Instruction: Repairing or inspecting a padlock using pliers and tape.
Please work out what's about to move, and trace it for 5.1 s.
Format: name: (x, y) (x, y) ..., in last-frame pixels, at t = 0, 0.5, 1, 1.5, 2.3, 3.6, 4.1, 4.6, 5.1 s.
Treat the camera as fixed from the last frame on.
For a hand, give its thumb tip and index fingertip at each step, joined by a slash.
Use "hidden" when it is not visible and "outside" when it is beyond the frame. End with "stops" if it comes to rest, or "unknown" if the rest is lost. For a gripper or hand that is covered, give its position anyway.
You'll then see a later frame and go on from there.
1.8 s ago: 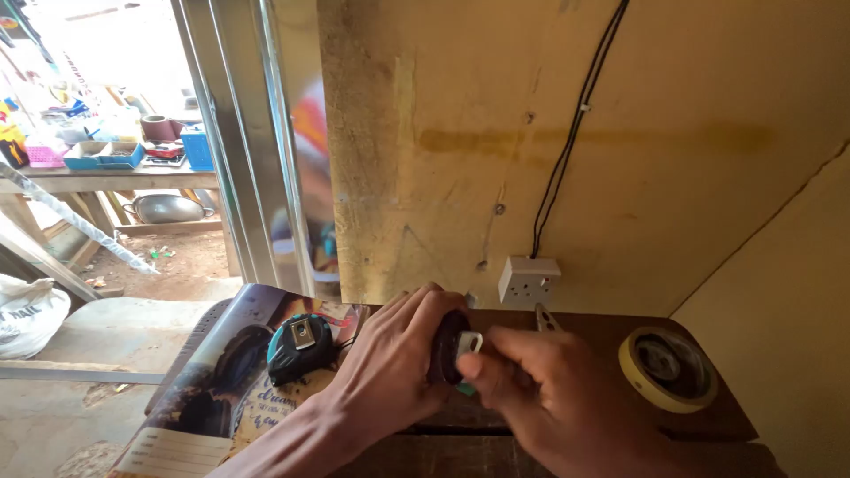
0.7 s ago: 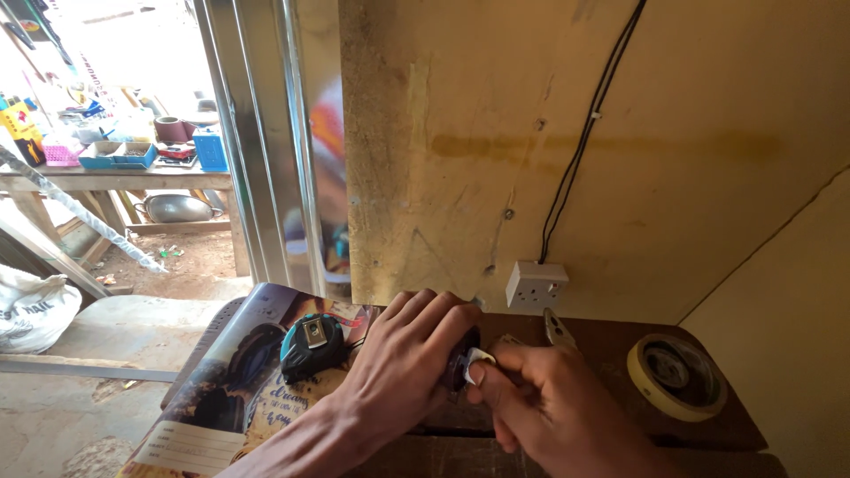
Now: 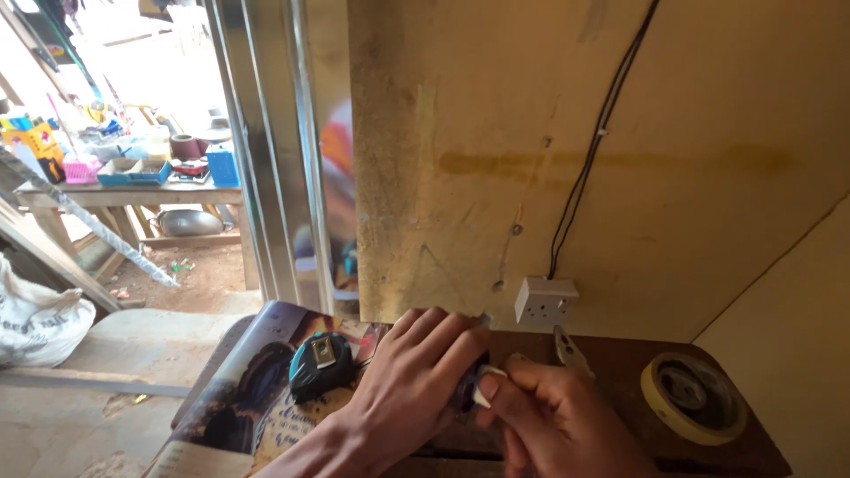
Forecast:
dark maroon padlock: (466, 385) (464, 386) (464, 398) (464, 383) (473, 374) (454, 373) (458, 380) (464, 396) (464, 396)
silver key: (485, 385) (476, 390) (480, 396) (477, 386) (498, 377) (495, 360) (482, 370) (481, 392) (481, 401)
left hand: (482, 394)/(485, 341) (495, 411)/(485, 337) (490, 419)/(491, 353) (481, 401)/(485, 338) (474, 380)/(485, 333) (452, 369)/(471, 329) (461, 375)/(473, 334) (477, 386)/(486, 349) (495, 412)/(487, 353)
right hand: (482, 382)/(496, 425) (479, 381)/(487, 429) (480, 381)/(482, 424) (487, 373)/(483, 424) (500, 383)/(503, 416) (505, 366)/(504, 346) (491, 384)/(493, 384) (482, 394)/(487, 433) (491, 389)/(495, 438)

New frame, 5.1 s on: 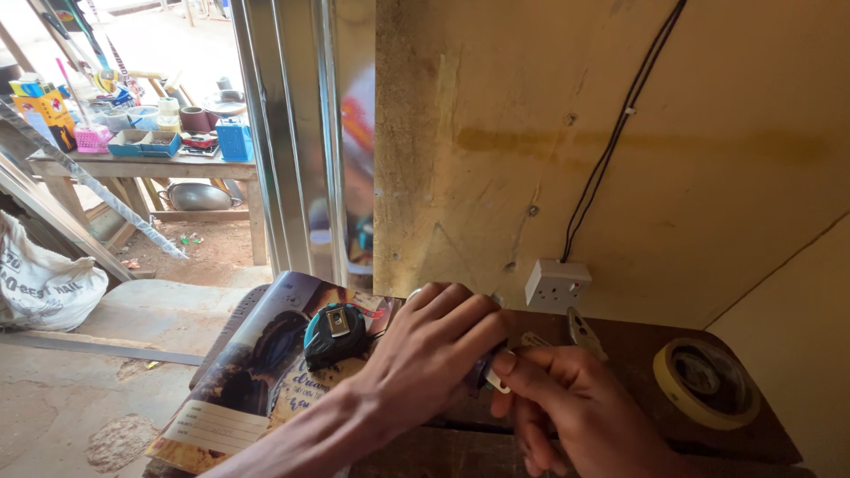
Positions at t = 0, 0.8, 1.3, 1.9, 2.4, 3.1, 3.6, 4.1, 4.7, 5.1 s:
dark maroon padlock: (481, 369) (482, 372) (479, 354) (462, 319) (436, 297) (432, 297) (433, 296) (443, 304) stops
silver key: (497, 376) (509, 369) (501, 352) (478, 309) (447, 280) (442, 282) (439, 277) (454, 287) stops
pliers with grey-black handles: (588, 344) (588, 344) (588, 344) (591, 357) (593, 363) (594, 329) (532, 262) (617, 254) (575, 285) (742, 264)
left hand: (512, 386)/(507, 326) (485, 385)/(517, 338) (492, 374)/(504, 325) (485, 335)/(478, 296) (473, 305)/(454, 284) (472, 308)/(451, 285) (481, 304)/(462, 291) (483, 323)/(471, 298) (484, 319)/(469, 293) (479, 315)/(466, 292)
right hand: (507, 364)/(510, 413) (512, 362)/(526, 408) (506, 328)/(507, 376) (529, 334)/(545, 303) (678, 376)/(721, 372) (585, 365)/(627, 355) (576, 302)/(533, 301) (585, 293)/(584, 273) (555, 307)/(556, 294) (634, 300)/(640, 284)

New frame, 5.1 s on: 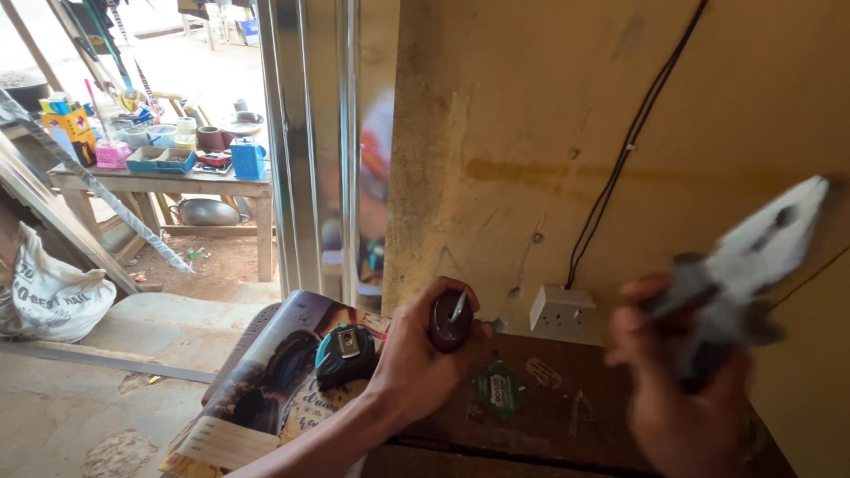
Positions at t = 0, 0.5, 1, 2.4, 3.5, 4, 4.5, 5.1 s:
dark maroon padlock: (449, 320) (448, 321) (452, 322) (480, 374) (448, 329) stops
silver key: (458, 307) (458, 309) (459, 310) (499, 368) (466, 309) (463, 304) (459, 305) (458, 312)
pliers with grey-black handles: (728, 289) (787, 293) (684, 289) (535, 305) (535, 351) (576, 310) (575, 307) (514, 313)
left hand: (485, 333)/(472, 311) (480, 334)/(470, 314) (482, 336)/(470, 316) (477, 376)/(495, 340) (491, 353)/(474, 303) (483, 342)/(476, 300) (480, 343)/(476, 303) (480, 344)/(477, 316)
right hand: (630, 322)/(636, 307) (653, 318)/(673, 303) (634, 318)/(625, 296) (512, 364)/(520, 349) (552, 387)/(554, 314) (563, 335)/(564, 311) (561, 329)/(564, 323) (545, 353)/(553, 306)

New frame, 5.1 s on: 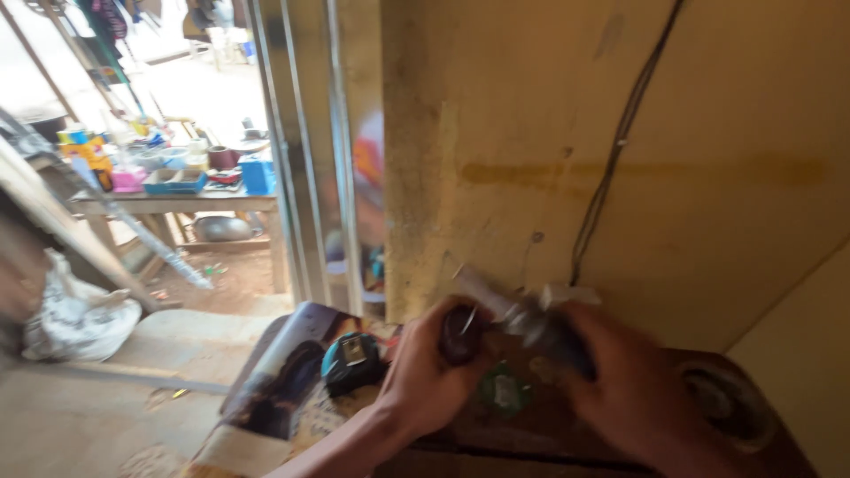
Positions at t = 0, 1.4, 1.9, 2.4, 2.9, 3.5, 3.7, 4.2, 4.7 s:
dark maroon padlock: (460, 335) (458, 335) (464, 337) (468, 336) (460, 332) (448, 331) (448, 329) (427, 315) (438, 319)
silver key: (469, 320) (468, 319) (474, 323) (476, 324) (466, 322) (454, 321) (452, 317) (419, 302) (433, 303)
pliers with grey-black handles: (525, 319) (650, 298) (634, 309) (650, 312) (682, 321) (544, 330) (547, 323) (561, 313) (601, 335)
left hand: (492, 351)/(488, 323) (491, 353)/(478, 322) (492, 356)/(482, 325) (497, 351)/(486, 321) (490, 348)/(479, 323) (487, 341)/(471, 318) (490, 338)/(468, 320) (469, 312)/(458, 313) (485, 325)/(468, 317)
right hand: (558, 358)/(563, 310) (585, 329)/(584, 317) (593, 326)/(595, 311) (593, 333)/(596, 320) (615, 338)/(612, 311) (538, 351)/(551, 348) (539, 341)/(549, 344) (557, 334)/(559, 329) (541, 355)/(572, 327)

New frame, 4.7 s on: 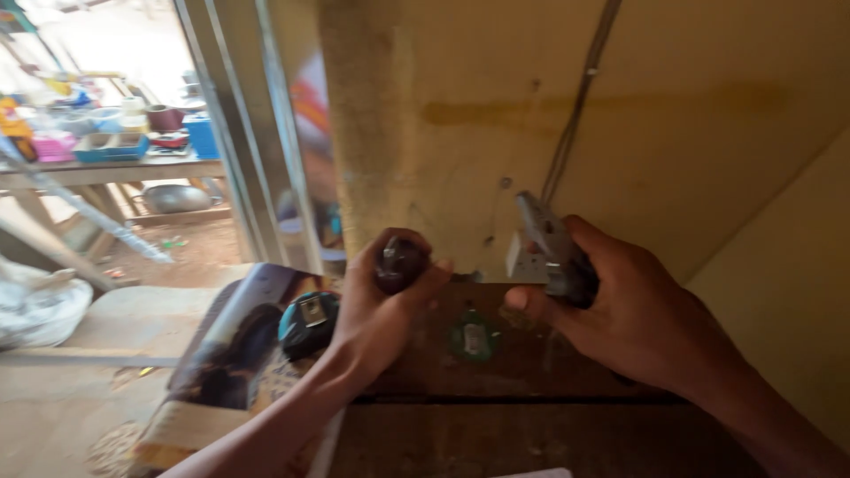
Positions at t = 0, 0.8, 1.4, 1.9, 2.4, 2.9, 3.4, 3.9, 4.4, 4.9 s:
dark maroon padlock: (397, 264) (402, 268) (408, 271) (468, 320) (472, 334) (472, 332) (472, 336) (472, 312) stops
silver key: (390, 248) (398, 253) (407, 255) (484, 327) (492, 329) (490, 334) (485, 341) (489, 317) (493, 320) (494, 307)
pliers with grey-black handles: (560, 259) (522, 387) (514, 390) stops
left hand: (447, 267)/(430, 260) (449, 268)/(430, 260) (454, 274)/(432, 259) (478, 346)/(485, 283) (471, 334)/(483, 293) (493, 357)/(485, 301) (489, 357)/(499, 293) (491, 344)/(484, 270) (483, 346)/(481, 278) (512, 343)/(503, 277)
right hand: (505, 293)/(538, 263) (529, 421)/(493, 349) (508, 418)/(483, 369) (498, 332)/(500, 343) (501, 321)/(501, 361) (490, 336)/(495, 360) (493, 336)/(490, 375) (509, 310)/(502, 321) (496, 335)/(495, 309) (506, 313)/(508, 295)

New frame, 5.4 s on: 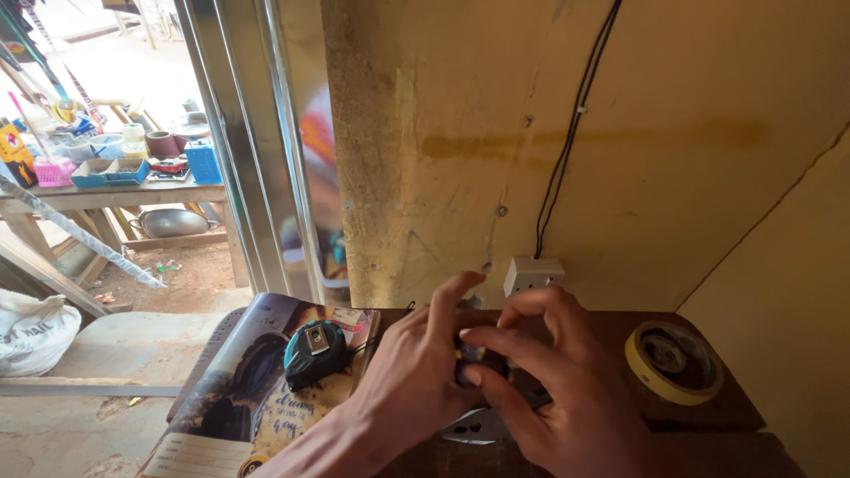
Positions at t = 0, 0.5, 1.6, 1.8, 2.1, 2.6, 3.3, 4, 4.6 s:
dark maroon padlock: (473, 365) (471, 364) (444, 320) (441, 317) (440, 317) stops
silver key: (471, 352) (471, 356) (464, 302) (463, 301) (459, 298) stops
yellow tape roll: (673, 361) (673, 361) (673, 361) (673, 361) (673, 361) (670, 362) (666, 364) (655, 315) (607, 334)
small black tape roll: (665, 353) (665, 353) (665, 353) (670, 355) (677, 355) (560, 344) (559, 354) stops
left hand: (487, 379)/(476, 274) (497, 381)/(480, 274) (491, 330)/(457, 282) (490, 329)/(457, 280) (484, 330)/(454, 280) (478, 326)/(444, 277) (475, 332)/(447, 276) stops
right hand: (477, 376)/(477, 339) (491, 363)/(490, 353) (665, 353)/(659, 344) (693, 386)/(684, 373) (711, 384)/(699, 373) (586, 369)/(573, 355) (674, 412)/(636, 329) (665, 356)/(636, 269) (618, 368)/(566, 293)

